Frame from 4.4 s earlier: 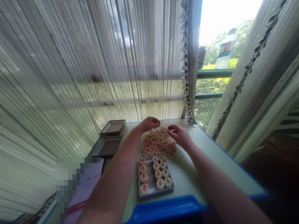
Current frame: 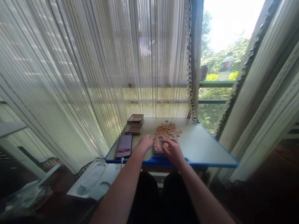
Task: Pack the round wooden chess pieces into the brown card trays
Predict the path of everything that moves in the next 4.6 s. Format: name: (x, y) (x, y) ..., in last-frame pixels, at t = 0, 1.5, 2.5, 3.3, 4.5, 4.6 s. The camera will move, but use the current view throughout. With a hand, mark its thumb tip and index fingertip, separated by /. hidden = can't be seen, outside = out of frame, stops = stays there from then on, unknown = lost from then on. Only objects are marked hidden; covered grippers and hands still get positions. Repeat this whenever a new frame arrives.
right hand: (163, 145)/(162, 143) (167, 131)/(164, 131) (165, 130)/(163, 128) (166, 128)/(163, 127) (167, 127)/(165, 125) (167, 128)/(165, 125)

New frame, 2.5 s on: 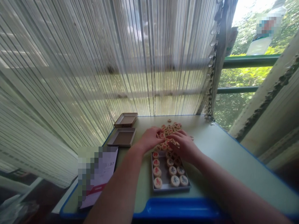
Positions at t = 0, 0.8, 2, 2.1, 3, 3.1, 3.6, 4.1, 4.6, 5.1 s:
round wooden chess piece with red character: (162, 134) (167, 137) (169, 136) (170, 137) (164, 155) stops
left hand: (165, 141)/(164, 134) (169, 143)/(170, 139) (173, 142)/(170, 139) (172, 142)/(170, 140) (158, 140)/(159, 141) (157, 141)/(156, 146) (157, 141)/(157, 146) (157, 141)/(156, 146) stops
right hand: (170, 144)/(166, 139) (172, 141)/(167, 139) (174, 140)/(170, 136) (173, 141)/(170, 136) (163, 159)/(163, 156) (163, 161)/(162, 159) (164, 164)/(162, 162) (163, 162)/(163, 160) (163, 161)/(166, 160) (162, 159)/(165, 158)

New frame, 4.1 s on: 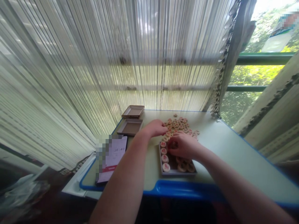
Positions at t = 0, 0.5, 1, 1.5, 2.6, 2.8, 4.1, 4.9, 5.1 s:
left hand: (165, 131)/(164, 135) (166, 131)/(165, 136) (167, 131)/(165, 136) (165, 132)/(163, 136) (166, 128)/(170, 127) (167, 128)/(169, 126) (175, 131)/(175, 126) (178, 128)/(175, 129) (177, 129)/(174, 130)
right hand: (170, 149)/(170, 148) (170, 149)/(173, 148) (169, 147)/(172, 146) (171, 145)/(172, 145) (181, 131)/(177, 131) (181, 131)/(177, 131) (176, 132)/(173, 127) (177, 131)/(174, 126) (178, 131)/(175, 126)

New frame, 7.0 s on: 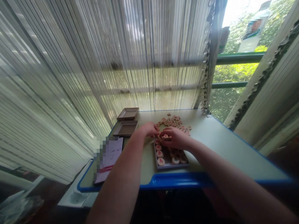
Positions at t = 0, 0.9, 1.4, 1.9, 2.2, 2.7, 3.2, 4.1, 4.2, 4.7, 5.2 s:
left hand: (158, 135)/(159, 136) (156, 136)/(158, 136) (159, 135)/(158, 137) (159, 135)/(158, 137) (158, 133)/(157, 135) (160, 129)/(160, 127) (158, 129)/(162, 128) (158, 125)/(162, 124) (158, 126)/(163, 124) (164, 123)/(167, 122) (175, 125)/(176, 124)
right hand: (163, 142)/(160, 139) (166, 143)/(161, 140) (165, 143)/(161, 140) (164, 143)/(161, 140) (164, 142)/(162, 139) (173, 128)/(173, 128) (174, 128)/(177, 126) (183, 125)/(181, 124) (180, 127)/(178, 128) (176, 133)/(175, 130) (174, 127)/(172, 119)

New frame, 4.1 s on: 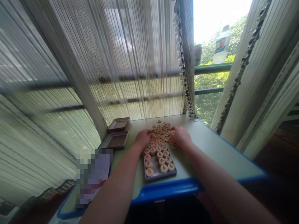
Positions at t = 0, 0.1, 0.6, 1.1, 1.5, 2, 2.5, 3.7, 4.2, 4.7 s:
small stack of round wooden chess pieces: hidden hidden hidden (161, 130) (160, 131) (161, 138) (155, 158) (155, 159) (155, 159) (156, 157)
left hand: (148, 134)/(153, 133) (148, 135)/(154, 133) (153, 132)/(157, 130) (163, 134)/(165, 132) (160, 132)/(162, 134) (153, 132)/(153, 134) (146, 146)/(147, 144) (149, 148)/(149, 149) stops
right hand: (172, 133)/(171, 131) (170, 135)/(168, 135) (166, 141)/(165, 138) (162, 135)/(161, 128) (160, 135)/(161, 132) (160, 140)/(159, 137) (156, 161)/(156, 157) (158, 168)/(160, 165) (157, 166)/(159, 163) (156, 161)/(158, 160)

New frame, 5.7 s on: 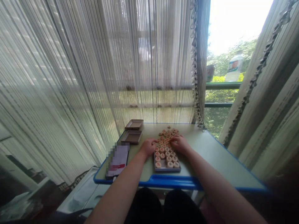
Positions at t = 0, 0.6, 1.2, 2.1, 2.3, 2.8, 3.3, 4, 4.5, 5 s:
round wooden chess piece: hidden hidden hidden hidden hidden hidden (186, 137) (186, 139) (179, 141) (180, 141)
left hand: (155, 144)/(158, 143) (155, 142)/(157, 142) (156, 133)/(157, 133) (161, 133)/(161, 133) (160, 133)/(160, 133) (161, 134)/(161, 133) (163, 135)/(164, 135) (162, 135)/(163, 134) (163, 135)/(164, 135) (158, 136)/(162, 135)
right hand: (172, 141)/(170, 142) (172, 141)/(169, 141) (179, 137)/(176, 135) (181, 135)/(178, 134) (185, 134)/(181, 135) (181, 139)/(181, 140) (184, 137)/(183, 136) (187, 140)/(185, 140) (183, 144)/(179, 142) (181, 142)/(179, 142)

